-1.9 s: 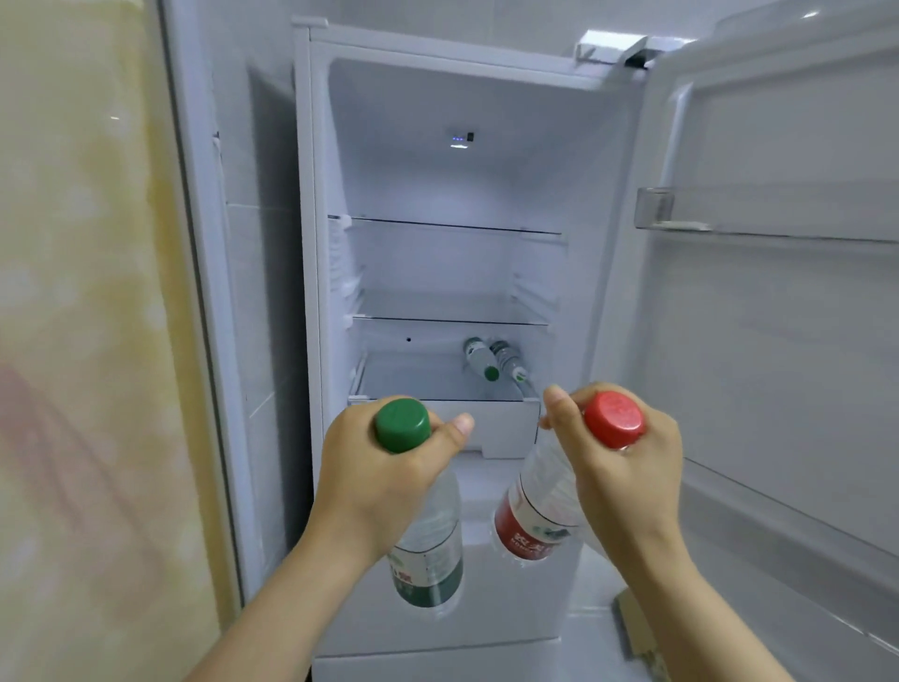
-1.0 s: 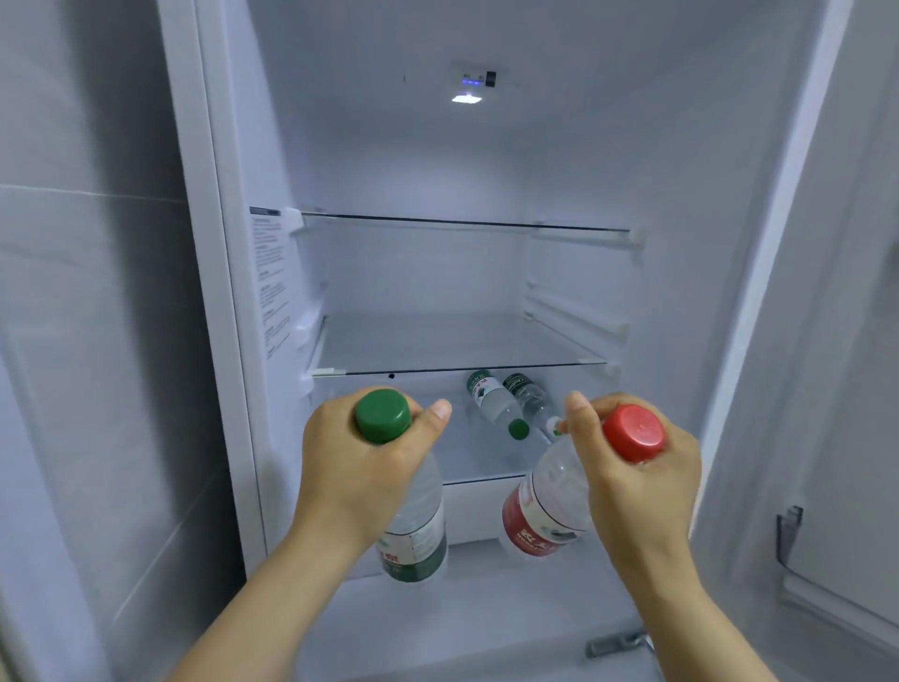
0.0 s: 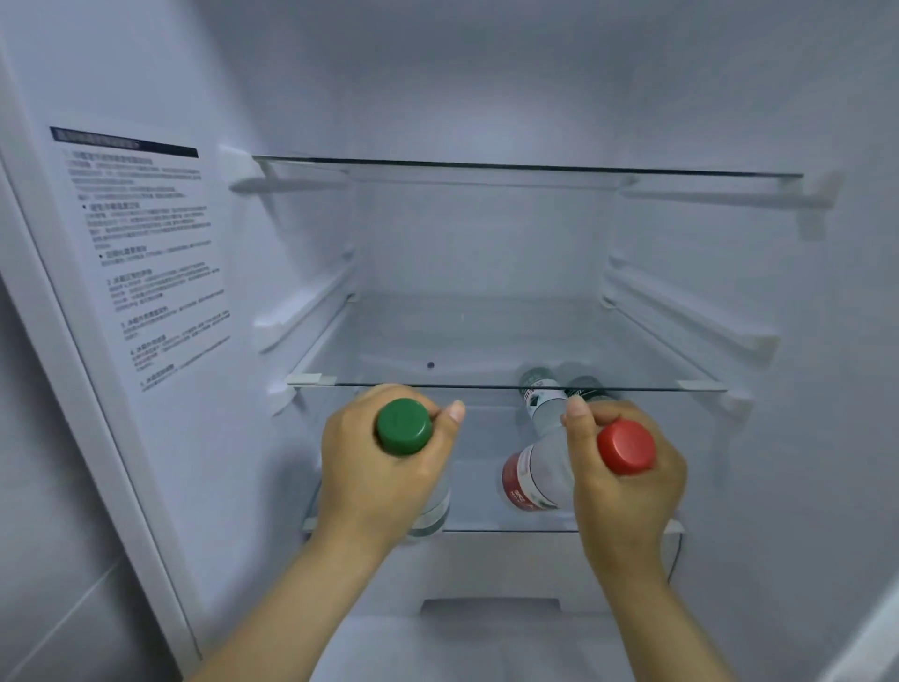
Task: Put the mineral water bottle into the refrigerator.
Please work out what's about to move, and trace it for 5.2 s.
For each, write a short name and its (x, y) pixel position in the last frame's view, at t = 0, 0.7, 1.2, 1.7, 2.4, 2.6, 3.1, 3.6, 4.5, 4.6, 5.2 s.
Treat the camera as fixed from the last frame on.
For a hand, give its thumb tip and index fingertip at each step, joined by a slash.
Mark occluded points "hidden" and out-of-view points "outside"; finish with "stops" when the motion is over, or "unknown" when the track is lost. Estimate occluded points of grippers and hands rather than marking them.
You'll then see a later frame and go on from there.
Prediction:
green-capped water bottle: (419, 487) (420, 491) (422, 491) (427, 486) (442, 439) (438, 432) (455, 422) (471, 412) (467, 420) stops
red-capped water bottle: (558, 468) (512, 451) (514, 427) (512, 416) (513, 416) (512, 416) (512, 415) (516, 413) (515, 422) stops
left hand: (458, 403)/(441, 434) (461, 409)/(444, 441) (464, 409)/(447, 442) (460, 400)/(449, 429) (487, 455)/(473, 426) (472, 460)/(457, 406) (466, 462)/(459, 407) (508, 463)/(482, 400) (496, 504)/(496, 445) (496, 526)/(501, 461) outside/(884, 568)
right hand: (582, 401)/(575, 420) (492, 500)/(488, 476) (512, 475)/(506, 434) (505, 464)/(511, 417) (504, 460)/(511, 415) (504, 460)/(511, 415) (508, 459)/(509, 417) (529, 443)/(532, 418) (578, 488)/(578, 458) (581, 516)/(587, 479) outside

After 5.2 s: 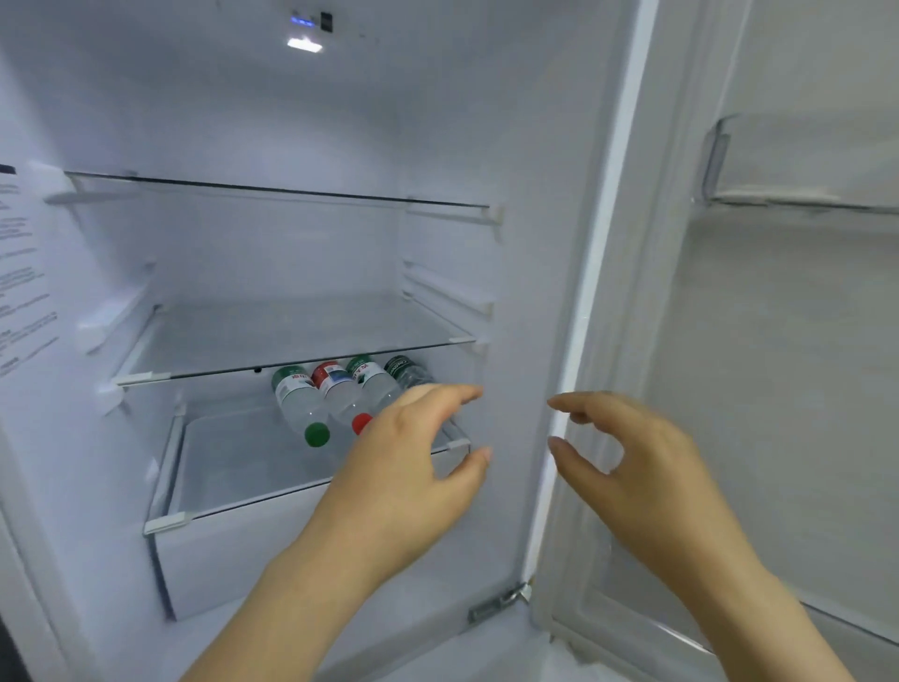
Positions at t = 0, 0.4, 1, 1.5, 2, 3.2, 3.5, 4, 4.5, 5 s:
left hand: (489, 440)/(492, 375) (704, 431)/(708, 366) outside unknown
right hand: (553, 444)/(546, 403) (784, 454)/(778, 406) outside unknown

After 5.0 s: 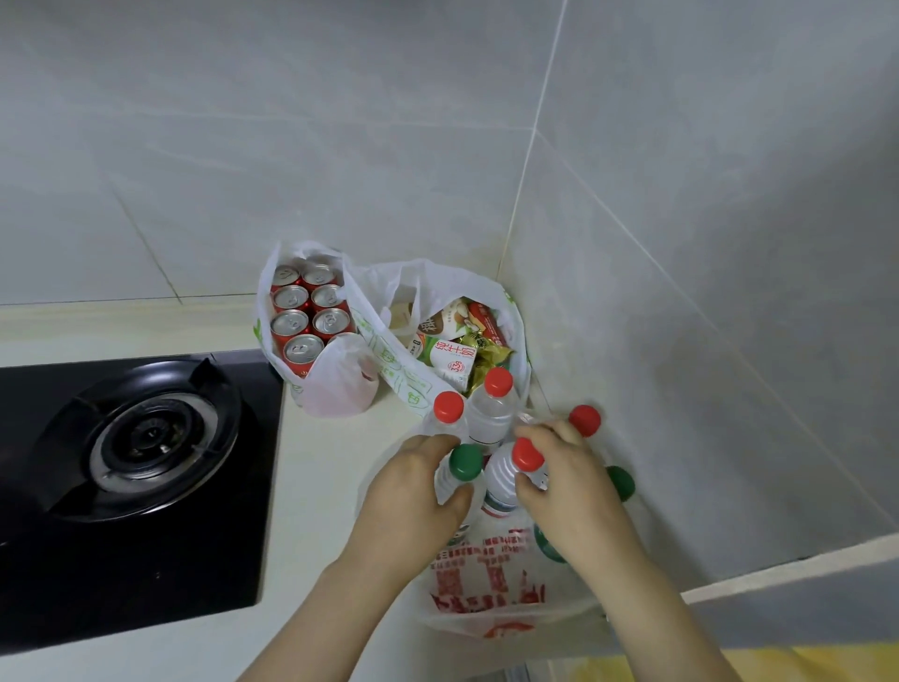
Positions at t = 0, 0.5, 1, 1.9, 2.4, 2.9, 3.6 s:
green-capped water bottle: (457, 492) (435, 513) (421, 514) (338, 515) outside hidden hidden
red-capped water bottle: (508, 477) (508, 492) (509, 498) (471, 457) outside hidden hidden
left hand: (471, 478)/(470, 436) (452, 492)/(444, 475) (424, 491)/(432, 479) (339, 404)/(343, 450) unknown
right hand: (515, 468)/(513, 416) (494, 503)/(510, 469) (498, 485)/(498, 475) (460, 398)/(454, 405) unknown

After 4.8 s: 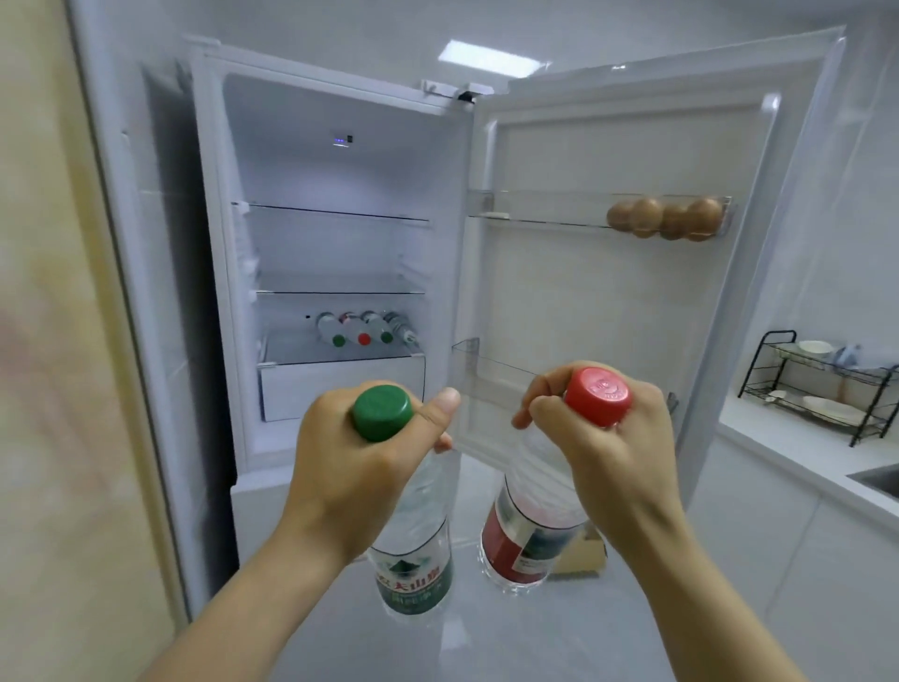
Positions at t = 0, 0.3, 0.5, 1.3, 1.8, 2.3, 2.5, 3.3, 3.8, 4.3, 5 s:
green-capped water bottle: (407, 523) (399, 434) (403, 404) (314, 337) (286, 324) (299, 302) (296, 301) (286, 304) (287, 313) (285, 326) (285, 328)
red-capped water bottle: (545, 492) (495, 413) (482, 389) (381, 341) (347, 337) (341, 312) (336, 311) (321, 318) (316, 333) stops
left hand: (452, 394)/(439, 452) (422, 342)/(416, 386) (417, 327)/(410, 365) (329, 293)/(323, 320) (298, 291)/(296, 314) (297, 273)/(296, 292) (292, 276)/(290, 293) (290, 303)/(291, 304) (299, 327)/(296, 314) (291, 349)/(292, 326) (294, 357)/(290, 327)
right hand: (535, 415)/(522, 418) (487, 354)/(482, 358) (476, 339)/(471, 343) (373, 303)/(371, 308) (343, 306)/(339, 307) (340, 286)/(336, 290) (337, 287)/(333, 290) (321, 310)/(318, 311) (310, 349)/(309, 332) (322, 360)/(312, 330) (317, 357)/(316, 331)

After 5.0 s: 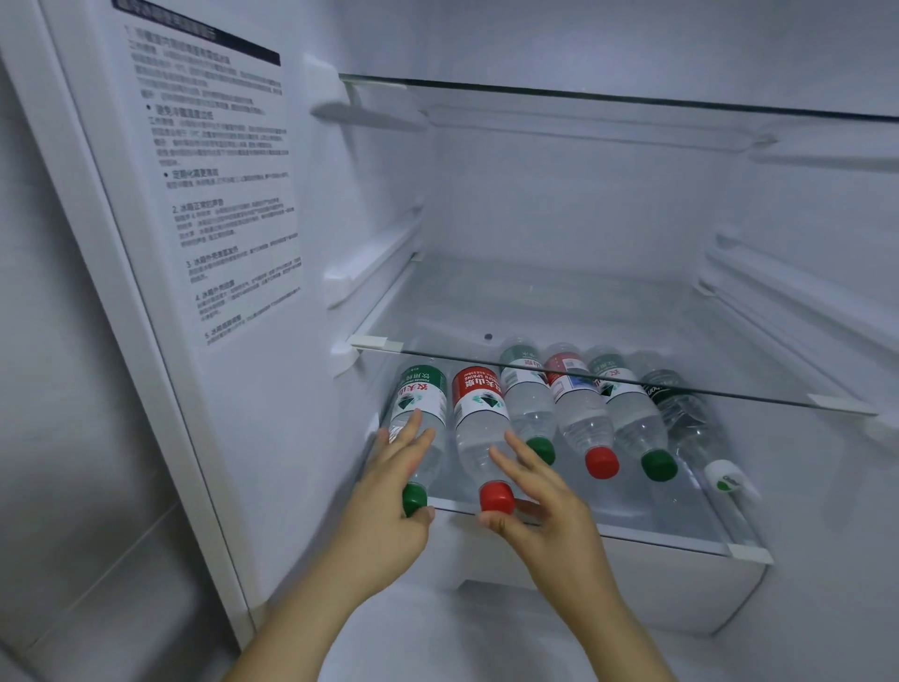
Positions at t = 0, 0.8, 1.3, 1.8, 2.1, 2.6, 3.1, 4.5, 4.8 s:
green-capped water bottle: (417, 427) (430, 386) (431, 384) (428, 381) (409, 388) (409, 388) hidden hidden hidden
red-capped water bottle: (483, 433) (477, 391) (478, 389) (471, 391) (471, 391) (471, 391) hidden hidden hidden
left hand: (425, 496)/(431, 417) (427, 445)/(434, 376) (431, 441)/(428, 375) (437, 427)/(414, 375) (464, 457)/(447, 399) outside/(860, 585) unknown
right hand: (477, 514)/(488, 444) (474, 451)/(472, 403) (470, 440)/(474, 396) (492, 459)/(499, 415) (526, 487)/(531, 441) outside unknown

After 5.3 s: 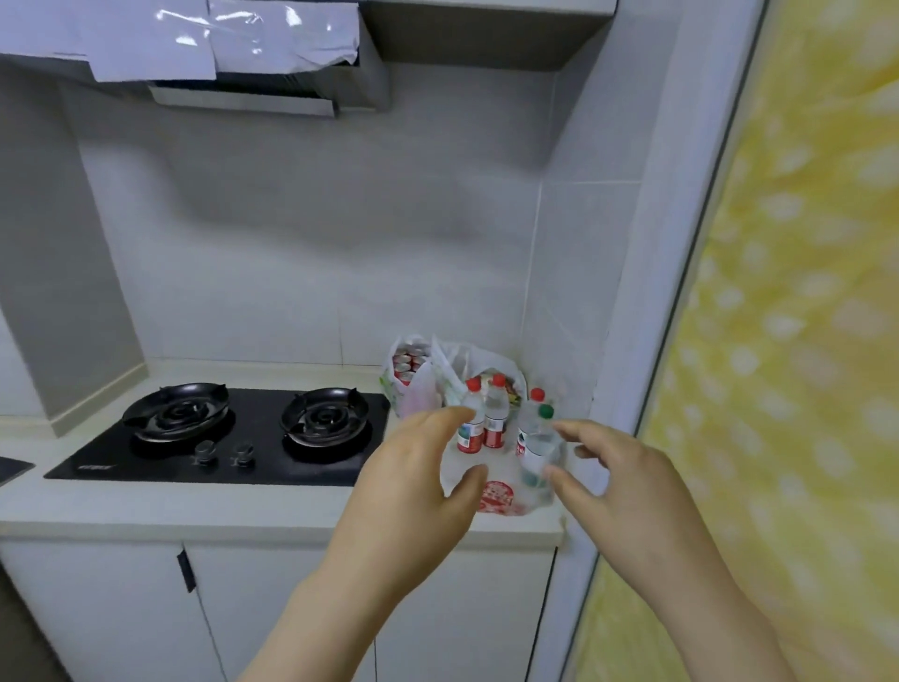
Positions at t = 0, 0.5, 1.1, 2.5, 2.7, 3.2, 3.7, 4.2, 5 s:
red-capped water bottle: (471, 416) (471, 416) (471, 416) (471, 397) (472, 403) (463, 408) (457, 399) (448, 344) (328, 356)
red-capped water bottle: (496, 412) (496, 412) (496, 412) (493, 397) (495, 399) (496, 412) (494, 395) (482, 334) (367, 318)
left hand: (487, 457)/(483, 395) (455, 393)/(459, 359) (481, 362)/(480, 341) (479, 383)/(478, 378) (479, 392)/(470, 387) (473, 391)/(474, 390) (467, 370)/(463, 374) (456, 313)/(451, 322) (322, 305)/(319, 324)
right hand: (546, 467)/(544, 418) (501, 399)/(508, 373) (519, 370)/(519, 353) (493, 382)/(496, 373) (494, 386)/(497, 379) (497, 397)/(498, 390) (498, 367)/(496, 373) (485, 308)/(488, 320) (354, 289)/(364, 304)

